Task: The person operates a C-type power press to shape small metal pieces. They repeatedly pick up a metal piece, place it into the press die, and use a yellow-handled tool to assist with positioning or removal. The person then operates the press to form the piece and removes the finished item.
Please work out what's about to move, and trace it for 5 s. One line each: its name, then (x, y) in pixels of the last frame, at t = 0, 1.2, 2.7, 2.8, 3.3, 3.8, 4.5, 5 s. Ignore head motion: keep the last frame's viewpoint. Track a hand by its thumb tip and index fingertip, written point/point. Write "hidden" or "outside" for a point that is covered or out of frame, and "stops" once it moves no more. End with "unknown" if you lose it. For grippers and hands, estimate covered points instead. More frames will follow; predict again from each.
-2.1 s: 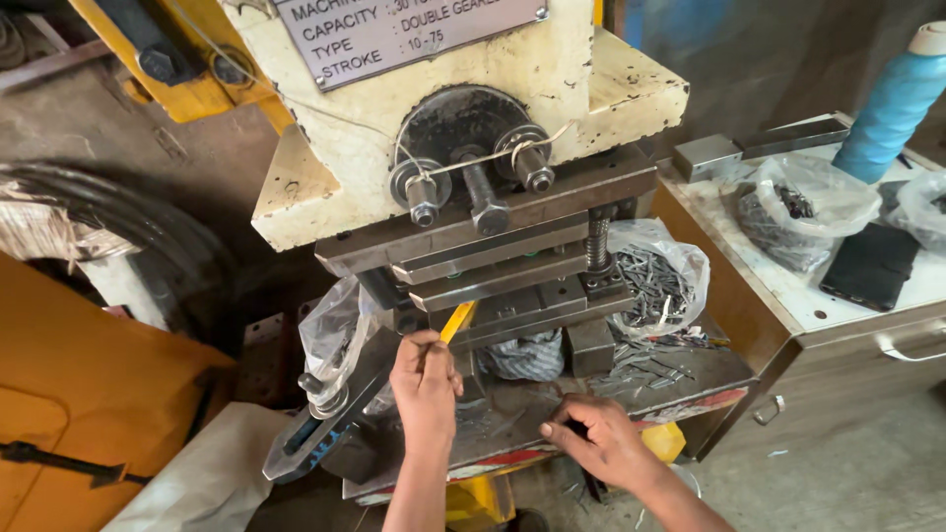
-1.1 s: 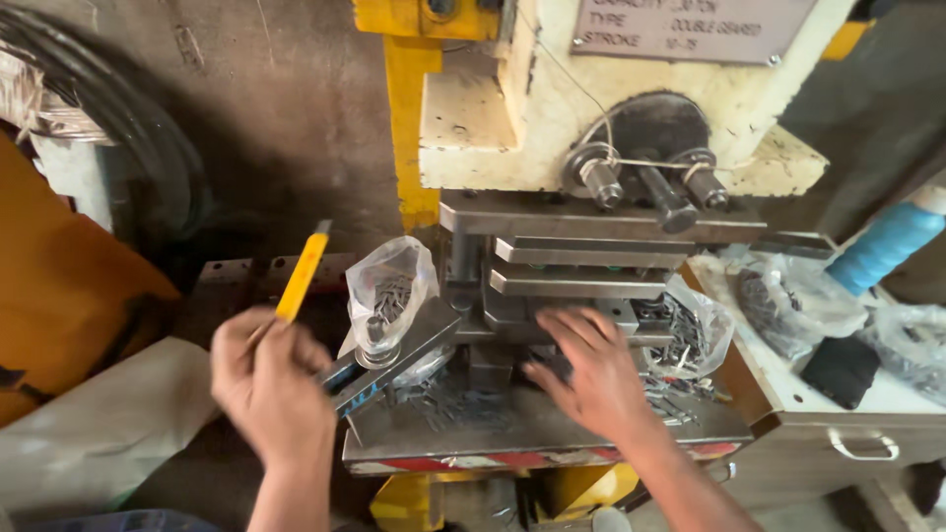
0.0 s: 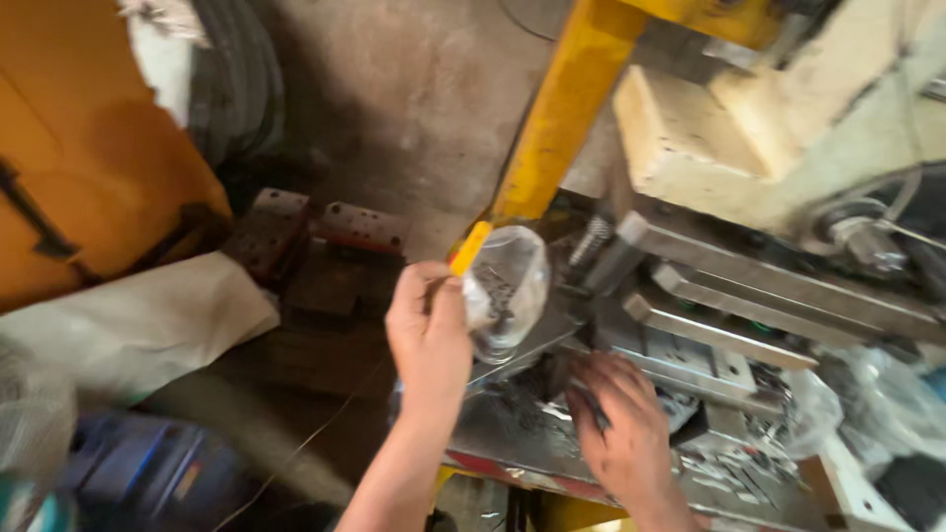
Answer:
yellow-handled tool: (469, 251) (467, 261) (477, 264) (477, 265) (476, 265) (479, 264) stops
left hand: (453, 279)/(455, 278) (448, 288)/(448, 288) (458, 291)/(455, 291) (459, 289)/(457, 289) (455, 286)/(453, 288) (465, 285)/(464, 284) stops
right hand: (578, 391)/(582, 360) (662, 367)/(666, 361) (605, 369)/(637, 320) (605, 368)/(638, 318) (624, 375)/(659, 322) (582, 494)/(597, 467) (666, 458)/(671, 443) (659, 453)/(666, 432)

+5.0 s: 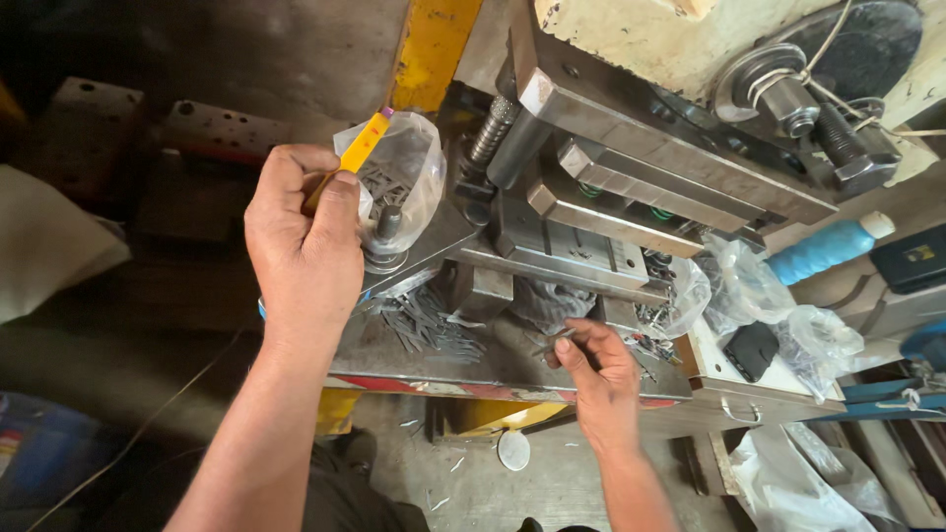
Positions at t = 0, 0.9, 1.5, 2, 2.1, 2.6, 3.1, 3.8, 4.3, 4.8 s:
small flat metal strip: (556, 338) (561, 293) hidden hidden hidden hidden hidden hidden hidden hidden
right hand: (560, 345)/(566, 325) (574, 319)/(574, 299) (546, 258)/(569, 207) (551, 238)/(576, 219) (546, 235)/(571, 219) (558, 236)/(576, 213) (551, 249)/(571, 210) (543, 270)/(578, 204) (528, 279)/(557, 199) (530, 280)/(557, 199)

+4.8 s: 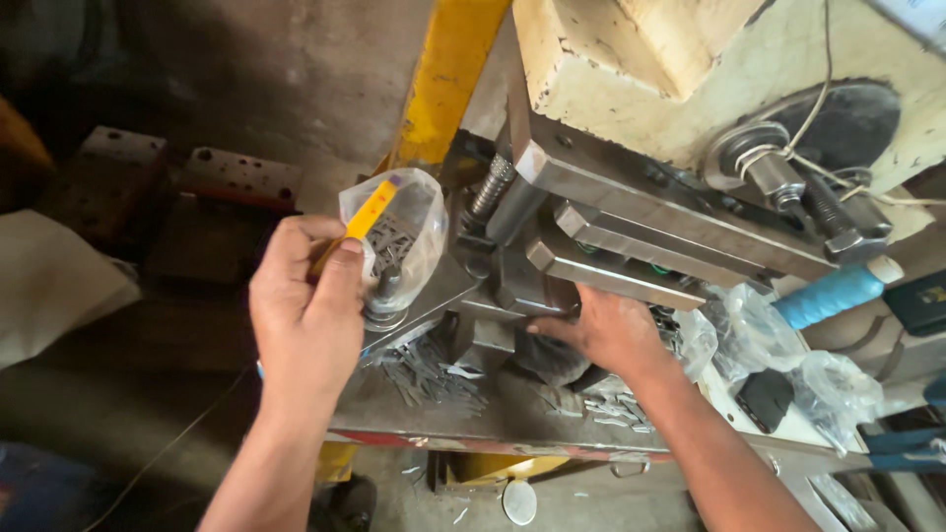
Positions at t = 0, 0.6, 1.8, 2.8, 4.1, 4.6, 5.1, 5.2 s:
yellow-handled tool: (367, 214) (368, 216) (541, 349) (535, 289) (344, 192) (357, 190) (327, 207) (322, 209)
left hand: (353, 244)/(351, 239) (356, 245)/(354, 242) (503, 384)/(506, 377) (515, 294)/(518, 291) (330, 214)/(319, 200) (351, 216)/(347, 203) (291, 235)/(300, 222) (290, 237)/(291, 228)
right hand: (531, 330)/(558, 249) (522, 331)/(548, 253) (532, 424)/(537, 407) (532, 433)/(541, 415) unknown

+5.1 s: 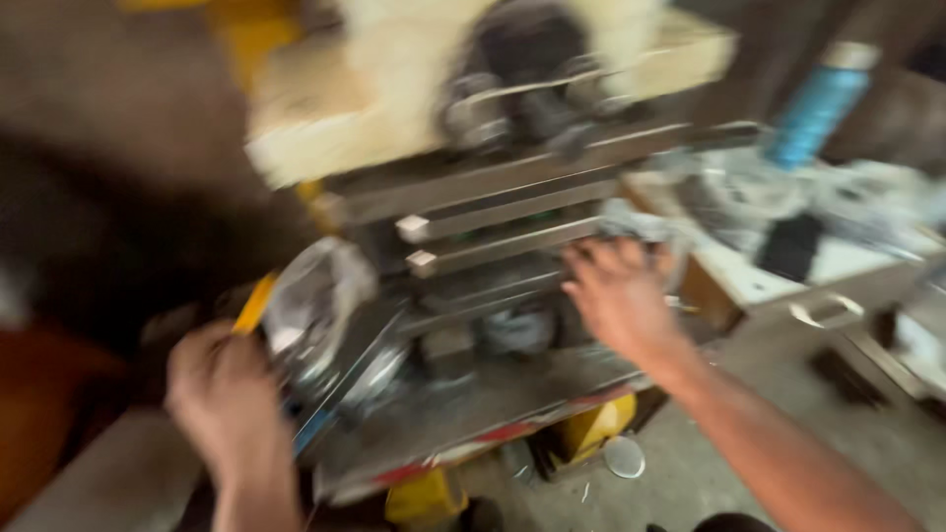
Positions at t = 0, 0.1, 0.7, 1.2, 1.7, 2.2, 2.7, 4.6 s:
yellow-handled tool: (254, 306) (254, 308) (245, 313) (251, 312) (258, 305) (256, 304) (257, 303) (265, 282)
small flat metal strip: hidden hidden hidden (646, 283) (562, 255) (559, 252) hidden hidden
left hand: (237, 342)/(238, 329) (241, 343)/(237, 336) (227, 348)/(222, 348) (237, 346)/(230, 345) (251, 332)/(246, 332) (252, 329)/(249, 329) (255, 328)/(253, 329) (293, 316)/(275, 313)
right hand: (584, 298)/(587, 265) (591, 298)/(586, 272) (696, 266)/(701, 251) (652, 285)/(655, 265) (584, 278)/(568, 265) (570, 263)/(565, 252) (554, 305)/(565, 242) (524, 282)/(569, 244)

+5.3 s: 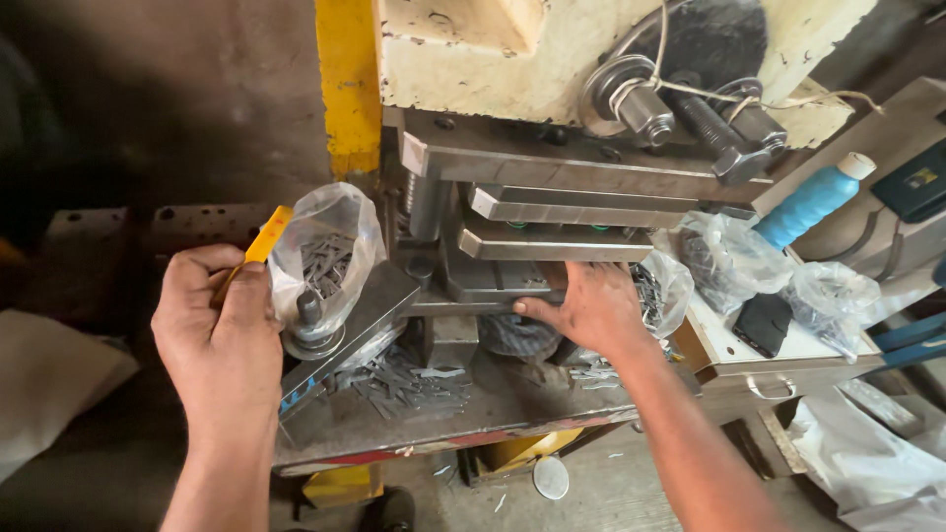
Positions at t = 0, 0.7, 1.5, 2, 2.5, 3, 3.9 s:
yellow-handled tool: (266, 238) (265, 243) (266, 237) (261, 235) (250, 236) stops
small flat metal strip: hidden hidden (519, 375) (552, 285) hidden hidden hidden
left hand: (257, 269)/(255, 269) (243, 264)/(231, 259) (250, 263)/(244, 261) (261, 259)/(249, 254) (256, 256)/(246, 250) (249, 258)/(238, 246) (251, 258)/(241, 256)
right hand: (524, 312)/(563, 240) (578, 367)/(586, 340) (537, 390)/(545, 385) (570, 303)/(570, 283) (527, 275)/(547, 223) (533, 273)/(550, 224) (529, 292)/(562, 233)

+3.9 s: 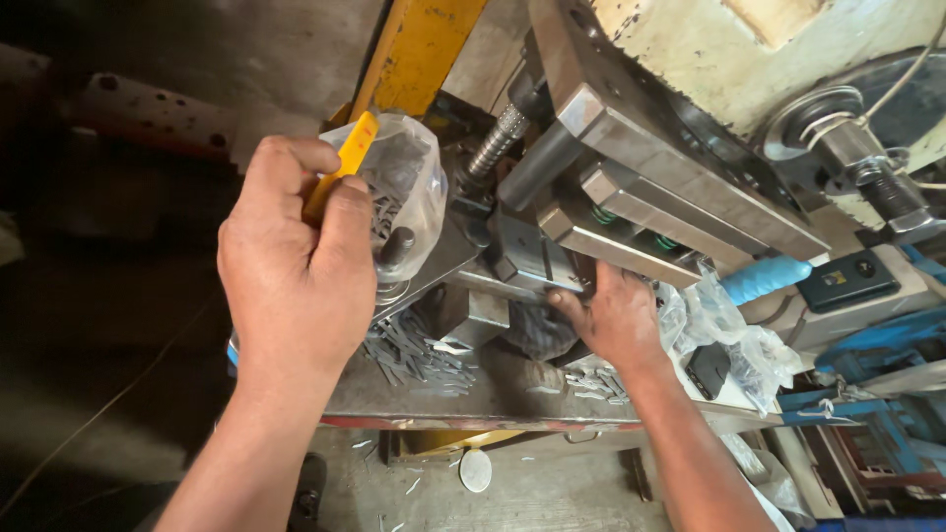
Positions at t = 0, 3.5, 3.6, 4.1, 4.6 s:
yellow-handled tool: (350, 152) (429, 299) (483, 370) (566, 281) (341, 258)
left hand: (350, 181)/(337, 176) (466, 348)/(468, 339) (462, 363)/(465, 353) (543, 295)/(545, 288) (315, 303)/(315, 299)
right hand: (551, 295)/(598, 246) outside/(499, 522) outside/(488, 516) outside/(481, 522) (517, 504)/(519, 483)

